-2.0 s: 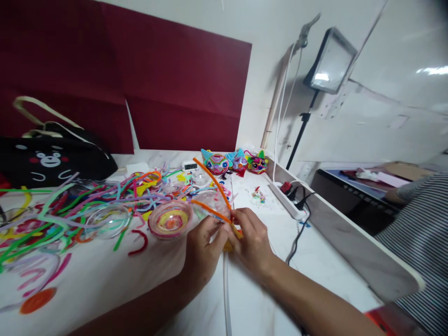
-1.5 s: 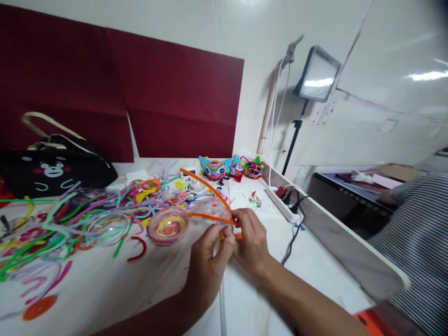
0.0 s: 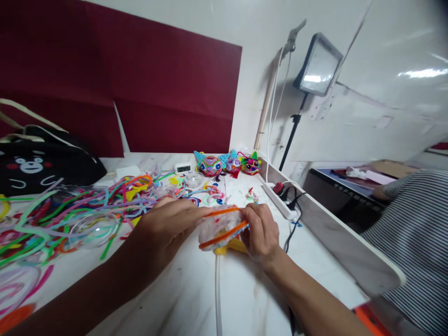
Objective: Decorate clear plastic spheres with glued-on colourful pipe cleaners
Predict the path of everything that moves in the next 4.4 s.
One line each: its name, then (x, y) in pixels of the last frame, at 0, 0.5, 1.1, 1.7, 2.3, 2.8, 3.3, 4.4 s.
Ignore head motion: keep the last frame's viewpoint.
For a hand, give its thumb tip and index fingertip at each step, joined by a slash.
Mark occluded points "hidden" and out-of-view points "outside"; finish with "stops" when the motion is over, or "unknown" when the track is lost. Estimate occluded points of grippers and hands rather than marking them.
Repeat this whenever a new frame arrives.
left hand: (200, 223)/(212, 215) (199, 229)/(221, 221) (208, 225)/(223, 230) (205, 231)/(221, 233) (204, 221)/(217, 224) (201, 221)/(215, 225) (196, 226)/(217, 225) (195, 229)/(203, 234)

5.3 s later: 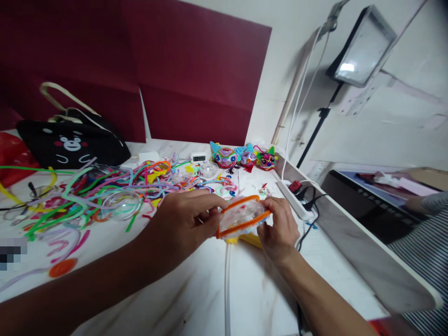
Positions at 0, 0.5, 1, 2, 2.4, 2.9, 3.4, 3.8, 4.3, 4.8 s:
clear plastic sphere with red specks: (241, 217) (242, 220) (240, 218) (234, 197) (227, 192) (225, 196) (230, 197) (230, 195) (230, 193) (228, 192)
orange pipe cleaner: (239, 202) (241, 206) (240, 207) (248, 211) (244, 203) (243, 200) (251, 207) (252, 206) (245, 211) (241, 206)
left hand: (218, 212)/(228, 218) (218, 217)/(227, 218) (216, 219)/(226, 214) (247, 206)/(245, 213) (235, 198)/(235, 202) (241, 207)/(237, 204) (241, 206)/(235, 208) (238, 207)/(234, 208) (238, 207)/(232, 211) (233, 200)/(227, 201)
right hand: (262, 214)/(258, 205) (264, 218)/(259, 205) (262, 217)/(259, 203) (249, 217)/(251, 207) (243, 212)/(248, 202) (242, 210)/(243, 214) (243, 213)/(242, 214) (244, 211)/(246, 219) (245, 213)/(246, 219) (243, 205)/(240, 215)

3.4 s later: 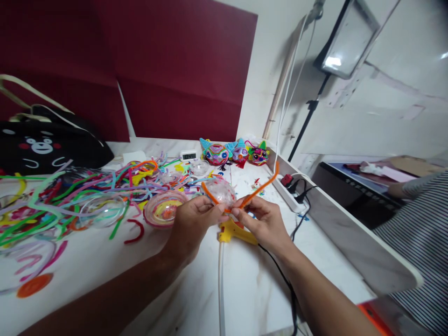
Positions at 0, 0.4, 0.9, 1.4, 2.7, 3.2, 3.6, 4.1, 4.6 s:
orange pipe cleaner: (242, 204) (243, 204) (236, 209) (231, 204) (224, 208) (222, 207) (216, 204) stops
left hand: (231, 205)/(225, 206) (228, 205)/(224, 206) (229, 206)/(223, 210) (223, 199)/(217, 200) (227, 203)/(220, 207) (223, 200)/(218, 204) (229, 205)/(222, 202) (234, 209)/(226, 204) (232, 209)/(228, 205)
right hand: (233, 211)/(233, 212) (235, 209)/(238, 217) (236, 211)/(238, 217) (233, 203)/(231, 214) (234, 212)/(233, 220) (228, 208)/(232, 215) (224, 213)/(231, 216) (224, 213)/(231, 216) (229, 212)/(232, 214)

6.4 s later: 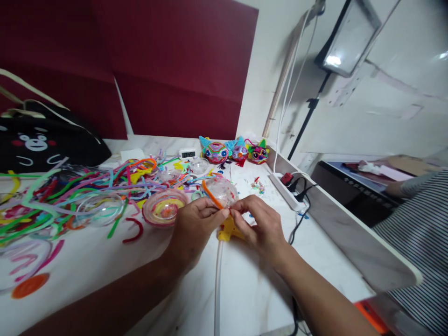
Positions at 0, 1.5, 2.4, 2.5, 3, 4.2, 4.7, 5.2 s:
orange pipe cleaner: (218, 204) (220, 207) (220, 207) (220, 207) (220, 207) (223, 211) (223, 211) (231, 223)
left hand: (233, 212)/(227, 207) (234, 217)/(229, 211) (235, 215)/(230, 211) (235, 214)/(229, 210) (231, 218)/(227, 213) (233, 220)/(231, 215) (234, 218)/(229, 214) (230, 219)/(227, 213)
right hand: (235, 212)/(233, 216) (236, 213)/(233, 219) (238, 214)/(236, 220) (237, 213)/(235, 218) (232, 216)/(229, 218) (239, 218)/(237, 228) (239, 218)/(238, 225) (234, 219)/(231, 220)

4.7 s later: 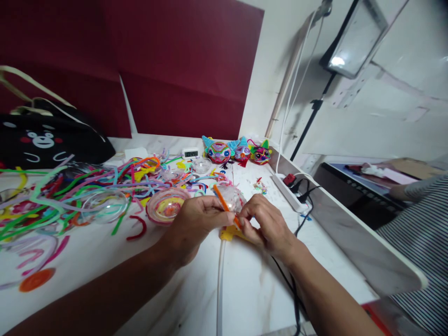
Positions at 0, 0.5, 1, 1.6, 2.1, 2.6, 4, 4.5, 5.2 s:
clear plastic sphere with red specks: (230, 200) (226, 199) (230, 200) (227, 198) (228, 198) (225, 191) stops
orange pipe cleaner: (227, 210) (235, 222) (237, 223) (235, 223) (236, 223) (233, 213) (232, 209) (228, 205) (219, 202)
left hand: (239, 217)/(234, 214) (234, 218)/(231, 212) (237, 219)/(233, 214) (235, 215)/(232, 212) (235, 218)/(234, 214) (230, 201)/(228, 196) (232, 200)/(225, 194) (235, 202)/(228, 199) (233, 211)/(228, 209)
right hand: (243, 218)/(242, 225) (238, 218)/(235, 220) (242, 219)/(241, 227) (240, 220)/(236, 219) (240, 219)/(239, 226) (252, 201)/(252, 202) (253, 183)/(254, 188) (231, 208)/(235, 214) (228, 216)/(233, 216)

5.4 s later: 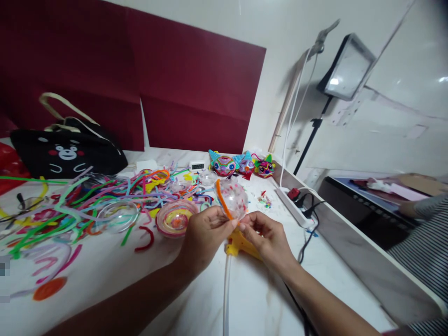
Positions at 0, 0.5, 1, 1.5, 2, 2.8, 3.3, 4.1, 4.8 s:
clear plastic sphere with red specks: (232, 200) (231, 204) (234, 205) (236, 208) (226, 198) (229, 203) stops
orange pipe cleaner: (227, 213) (228, 216) (229, 217) (231, 222) (242, 213) (244, 214) (240, 209) stops
left hand: (241, 223)/(236, 220) (242, 225)/(234, 217) (241, 225)/(235, 216) (241, 231)/(237, 223) (236, 216)/(228, 207) (238, 223)/(231, 214) (233, 225)/(227, 221) (238, 225)/(231, 221) (237, 226)/(228, 216)
right hand: (238, 225)/(240, 228) (238, 230)/(242, 232) (246, 229)/(245, 230) (246, 227)/(245, 231) (251, 213)/(254, 214) (244, 222)/(247, 231) (243, 220)/(242, 225) (243, 218)/(241, 218) (242, 216)/(241, 216)

